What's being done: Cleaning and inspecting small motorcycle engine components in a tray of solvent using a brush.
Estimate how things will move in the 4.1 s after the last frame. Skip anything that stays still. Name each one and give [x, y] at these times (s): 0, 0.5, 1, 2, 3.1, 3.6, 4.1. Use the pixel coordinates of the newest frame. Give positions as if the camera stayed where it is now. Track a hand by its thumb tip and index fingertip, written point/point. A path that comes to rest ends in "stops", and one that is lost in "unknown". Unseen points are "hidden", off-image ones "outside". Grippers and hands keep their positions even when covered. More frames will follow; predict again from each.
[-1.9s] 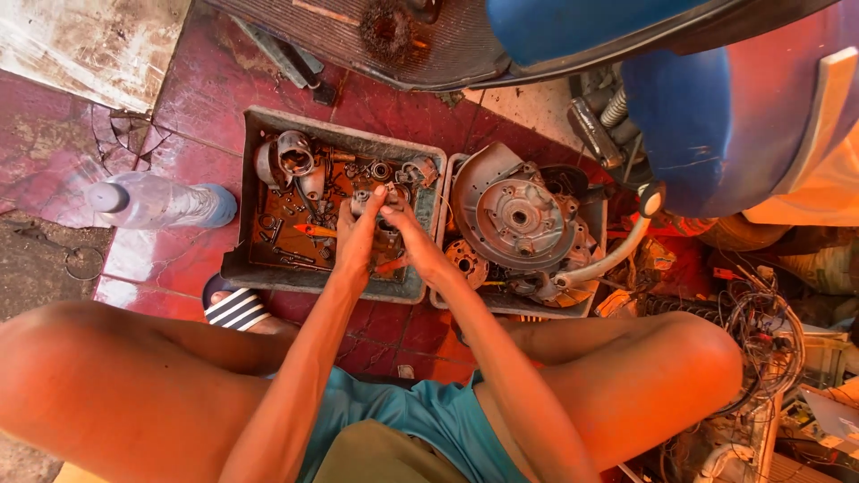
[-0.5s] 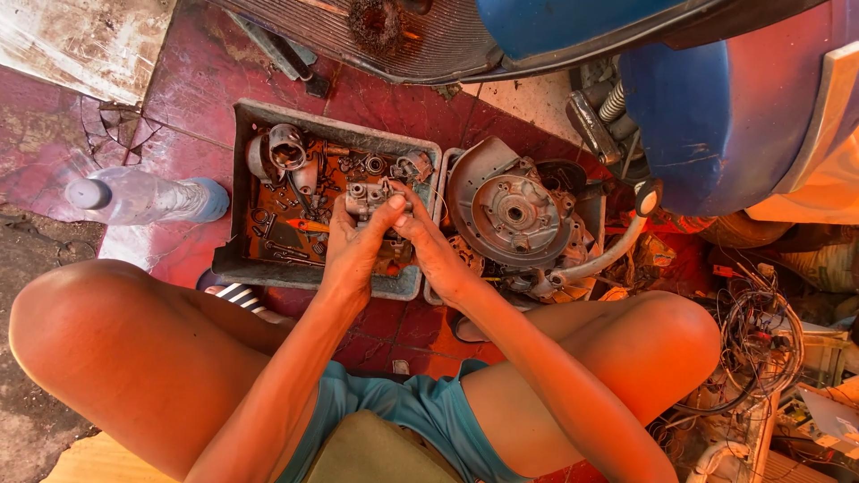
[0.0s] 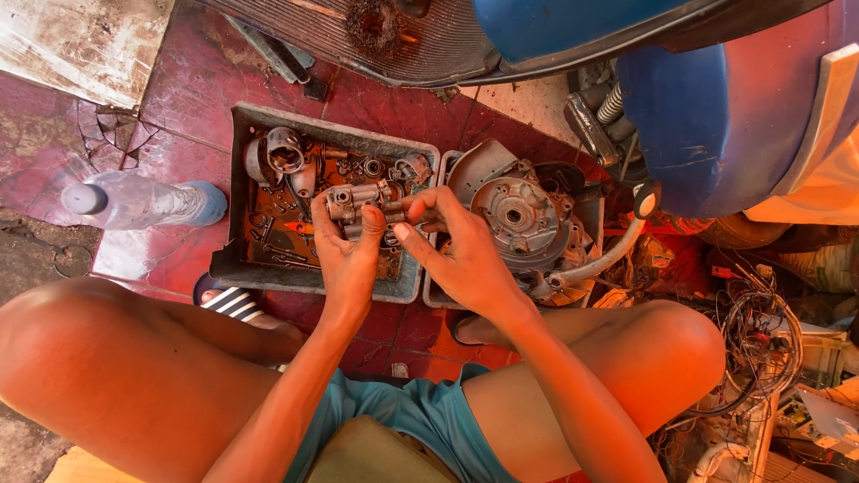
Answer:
grey metal carburetor body: [365, 211] [373, 222] [373, 227] [367, 228] [380, 240] [373, 241] [370, 247]
left hand: [378, 191]/[316, 181] [362, 213]/[353, 190] [356, 211]/[356, 198] [354, 211]/[345, 197] [379, 220]/[358, 218] [396, 219]/[376, 238] [400, 236]/[374, 239]
right hand: [398, 231]/[414, 216] [422, 231]/[411, 240] [413, 259]/[411, 248] [407, 267]/[406, 245] [396, 265]/[411, 253] [390, 257]/[402, 250] [390, 262]/[400, 265]

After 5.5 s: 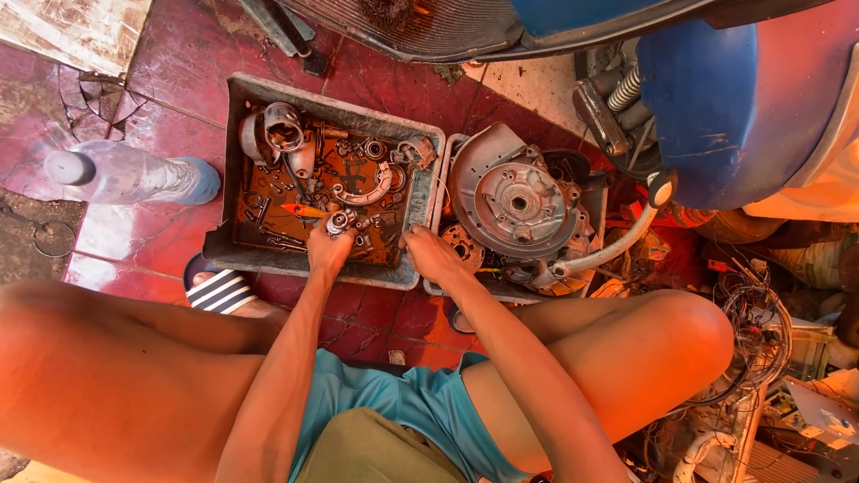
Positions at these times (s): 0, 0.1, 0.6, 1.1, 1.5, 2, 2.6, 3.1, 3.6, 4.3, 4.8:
grey metal carburetor body: [342, 225] [343, 226] [356, 236] [365, 225] [376, 229] [382, 231] [381, 231] [365, 225] [363, 204] [344, 164] [350, 164]
left hand: [356, 231]/[337, 217] [359, 231]/[337, 219] [363, 231]/[350, 220] [369, 229]/[363, 222] [391, 211]/[380, 212] [400, 216]/[385, 217] [401, 205]/[383, 214] [345, 194]/[344, 217] [350, 182]/[343, 197] [316, 148]/[319, 171] [322, 167]/[335, 173]
right hand: [409, 242]/[406, 242] [397, 249]/[396, 249] [364, 260]/[371, 229] [387, 215]/[379, 208] [405, 206]/[387, 216] [407, 200]/[385, 200] [409, 202]/[401, 201] [361, 240]/[378, 213] [346, 223]/[365, 192] [337, 186]/[363, 153] [361, 200]/[359, 179]

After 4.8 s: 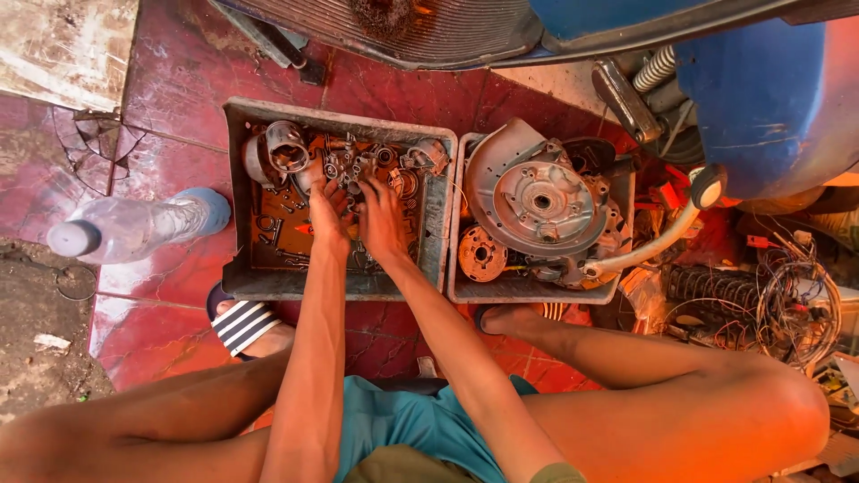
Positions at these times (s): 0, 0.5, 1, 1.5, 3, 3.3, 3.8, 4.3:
curved metal brake shoe: [397, 181] [397, 181] [387, 201] [376, 220] [295, 282] [322, 381] [427, 439] [520, 349]
paintbrush with orange-tipped handle: [305, 229] [305, 229] [305, 229] [305, 229] [347, 241] [356, 232] [481, 192] [491, 229]
left hand: [319, 173]/[334, 176] [367, 223]/[362, 198] [361, 230]/[361, 206] [353, 214]/[355, 214] [315, 234]/[323, 236] [325, 218]/[334, 213] [385, 228]/[383, 198] [437, 245]/[434, 213]
right hand: [364, 202]/[359, 180] [393, 223]/[377, 195] [395, 217]/[386, 206] [379, 207]/[381, 223] [359, 243]/[360, 220] [389, 212]/[397, 216] [463, 154]/[434, 150] [474, 205]/[447, 192]

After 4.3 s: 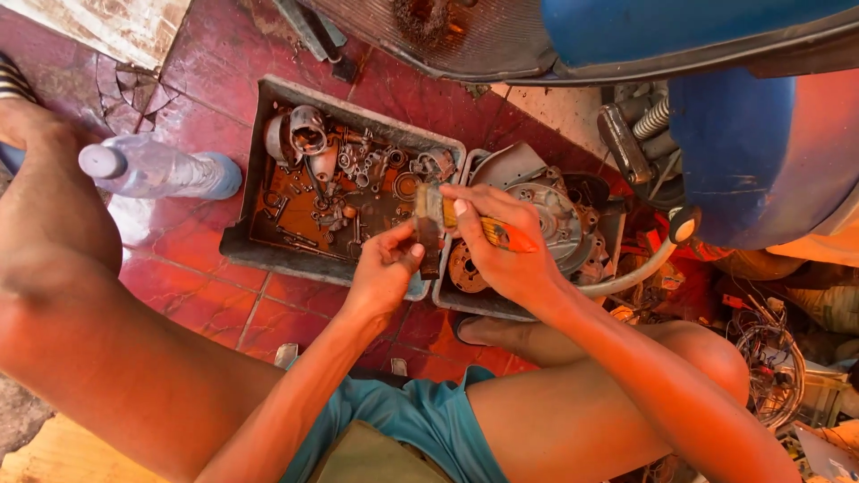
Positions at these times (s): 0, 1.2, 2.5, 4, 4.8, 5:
curved metal brake shoe: [428, 231] [373, 213] [414, 233] [408, 233] [398, 222] [390, 215]
paintbrush with orange-tipped handle: [472, 220] [465, 276] [510, 225] [494, 236] [482, 265] [492, 263]
left hand: [429, 243]/[432, 214] [363, 211]/[370, 196] [404, 226]/[416, 207] [411, 229]/[411, 206] [384, 219]/[394, 193] [377, 216]/[383, 187]
right hand: [464, 201]/[441, 185] [446, 264]/[424, 245] [504, 203]/[483, 184] [471, 218]/[445, 204] [461, 256]/[437, 253] [467, 248]/[441, 244]

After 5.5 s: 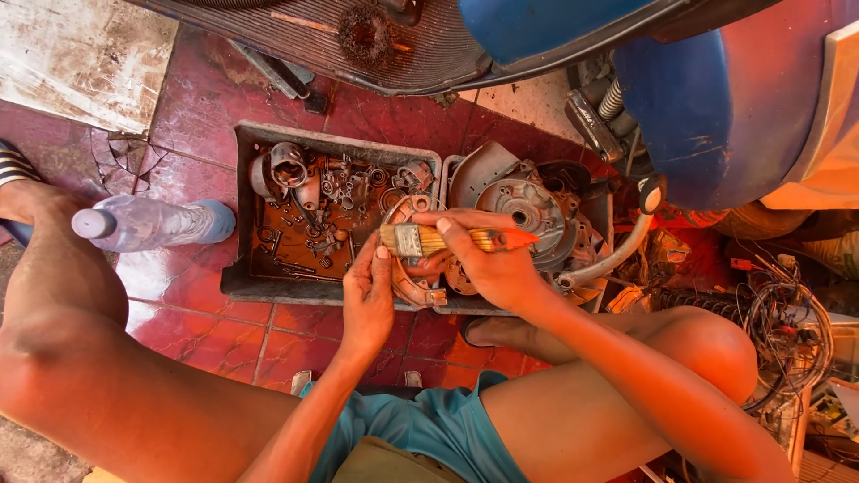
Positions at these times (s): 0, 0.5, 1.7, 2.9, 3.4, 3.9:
curved metal brake shoe: [393, 255] [400, 257] [397, 256] [382, 255] [367, 252] [365, 251]
paintbrush with orange-tipped handle: [454, 240] [463, 233] [455, 273] [454, 278] [451, 272] [443, 265]
left hand: [380, 251]/[385, 228] [397, 257]/[400, 236] [380, 252]/[400, 247] [363, 235]/[401, 241] [355, 237]/[376, 238] [356, 239]/[370, 238]
right hand: [442, 225]/[418, 216] [450, 212]/[423, 204] [440, 262]/[409, 243] [434, 264]/[408, 267] [440, 261]/[414, 263] [429, 262]/[402, 266]

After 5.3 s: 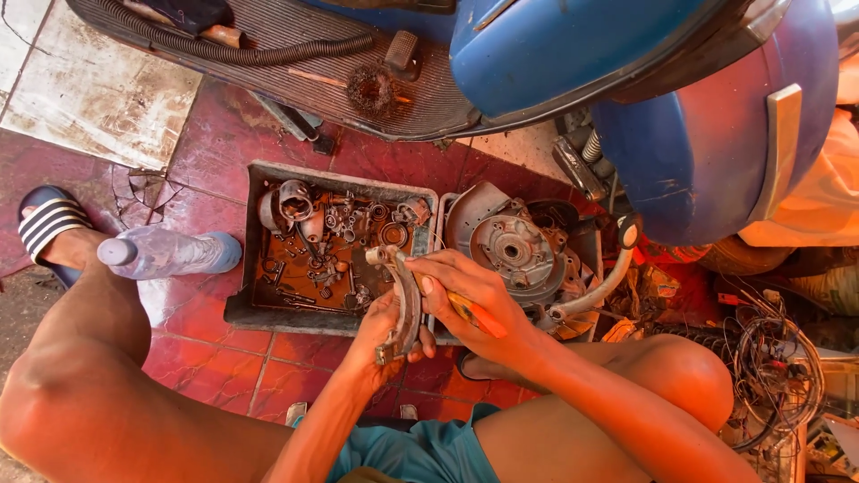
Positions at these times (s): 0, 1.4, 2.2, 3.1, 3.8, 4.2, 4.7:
curved metal brake shoe: [405, 298] [403, 300] [409, 293] [383, 292] [364, 284] [356, 279] [389, 300]
paintbrush with orange-tipped handle: [459, 305] [457, 302] [493, 251] [443, 313] [440, 319] [439, 312] [447, 314]
left hand: [399, 289]/[423, 301] [382, 284]/[413, 294] [387, 284]/[411, 281] [366, 274]/[401, 280] [344, 266]/[382, 268] [344, 266]/[372, 268] [377, 286]/[403, 284]
right hand: [430, 284]/[409, 265] [438, 287]/[419, 265] [483, 236]/[454, 234] [422, 300]/[404, 289] [422, 303]/[398, 300] [428, 296]/[401, 297] [417, 295]/[395, 277]

